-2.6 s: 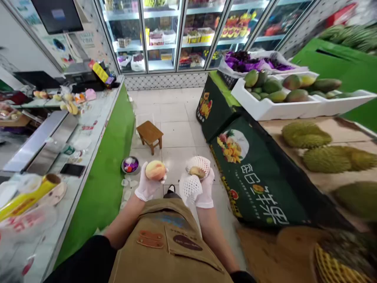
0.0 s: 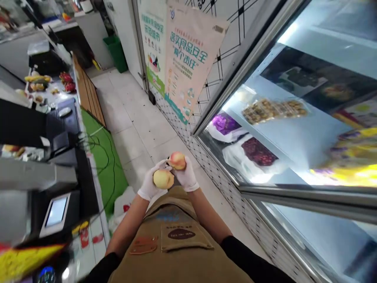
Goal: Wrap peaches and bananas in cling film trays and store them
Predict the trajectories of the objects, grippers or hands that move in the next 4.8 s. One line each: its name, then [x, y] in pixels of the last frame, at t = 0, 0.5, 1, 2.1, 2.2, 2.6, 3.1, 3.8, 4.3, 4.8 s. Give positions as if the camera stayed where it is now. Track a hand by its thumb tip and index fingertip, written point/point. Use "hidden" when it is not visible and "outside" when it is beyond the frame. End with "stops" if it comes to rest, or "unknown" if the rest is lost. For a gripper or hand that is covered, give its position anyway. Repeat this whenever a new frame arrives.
yellow-pink peach: [163, 179] [129, 95] [101, 45] [87, 28] [83, 24] [67, 12] [51, 9] [11, 21] [8, 41] [4, 61]
yellow-pink peach: [177, 161] [153, 71] [125, 45] [98, 23] [92, 16] [81, 16] [44, 15] outside outside outside
left hand: [159, 166]/[164, 161] [124, 92]/[133, 91] [99, 42]/[99, 46] [84, 27]/[84, 28] [80, 22]/[81, 22] [64, 11]/[65, 11] [48, 10]/[49, 10] [9, 21]/[9, 22] unknown
right hand: [183, 155]/[172, 155] [155, 63]/[149, 65] [127, 39]/[124, 41] [96, 20]/[95, 23] [90, 12]/[90, 14] [78, 13]/[76, 15] [43, 13]/[42, 14] outside outside outside

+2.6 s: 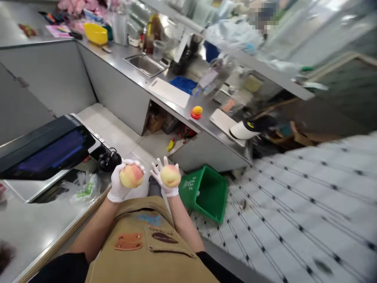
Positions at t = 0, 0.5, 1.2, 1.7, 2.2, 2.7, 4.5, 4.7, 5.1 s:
yellow-pink peach: [131, 175] [131, 114] [56, 56] outside outside outside hidden hidden hidden
yellow-pink peach: [170, 176] [133, 95] [37, 46] outside outside hidden hidden hidden hidden
left hand: [127, 164]/[129, 165] [122, 108]/[125, 108] [45, 52]/[48, 52] unknown
right hand: [175, 162]/[166, 159] [137, 83]/[130, 84] [44, 32]/[37, 32] outside outside unknown

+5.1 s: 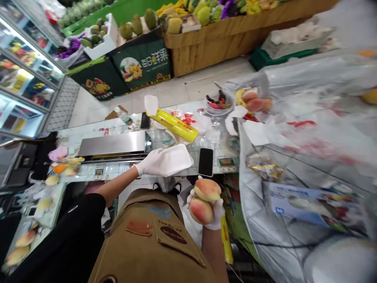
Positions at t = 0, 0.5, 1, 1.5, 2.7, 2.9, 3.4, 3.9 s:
yellow-pink peach: [207, 189] [162, 171] [104, 164] [85, 145] [92, 139] [99, 140] [99, 142] [96, 141]
yellow-pink peach: [201, 210] [165, 190] [112, 184] [101, 159] [110, 139] [114, 140] [114, 141] [111, 140]
white foam tray: [174, 160] [110, 140] [110, 141] [100, 139] [105, 140] [112, 141] [111, 142] [108, 141]
left hand: [167, 177]/[170, 152] [106, 157]/[107, 134] [106, 151]/[111, 132] [95, 146]/[104, 144] [96, 139]/[99, 133] [101, 140]/[104, 138] [102, 142]/[103, 140] [83, 158]/[86, 159]
right hand: [221, 199]/[197, 187] [179, 176]/[165, 173] [122, 170]/[117, 171] [106, 145]/[103, 148] [112, 138]/[121, 131] [120, 138]/[126, 136] [120, 140]/[123, 137] [133, 153]/[138, 157]

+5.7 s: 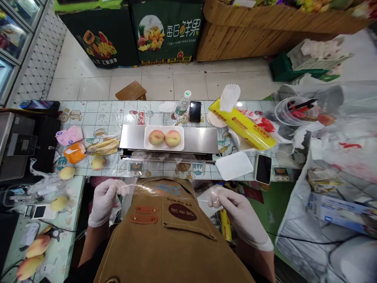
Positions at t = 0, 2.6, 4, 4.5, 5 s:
sheet of clear cling film: [165, 189] [165, 140] stops
right hand: [215, 193]/[216, 208] [195, 135]/[201, 136] [184, 134]/[187, 146] [186, 130]/[186, 140] [194, 133]/[191, 139]

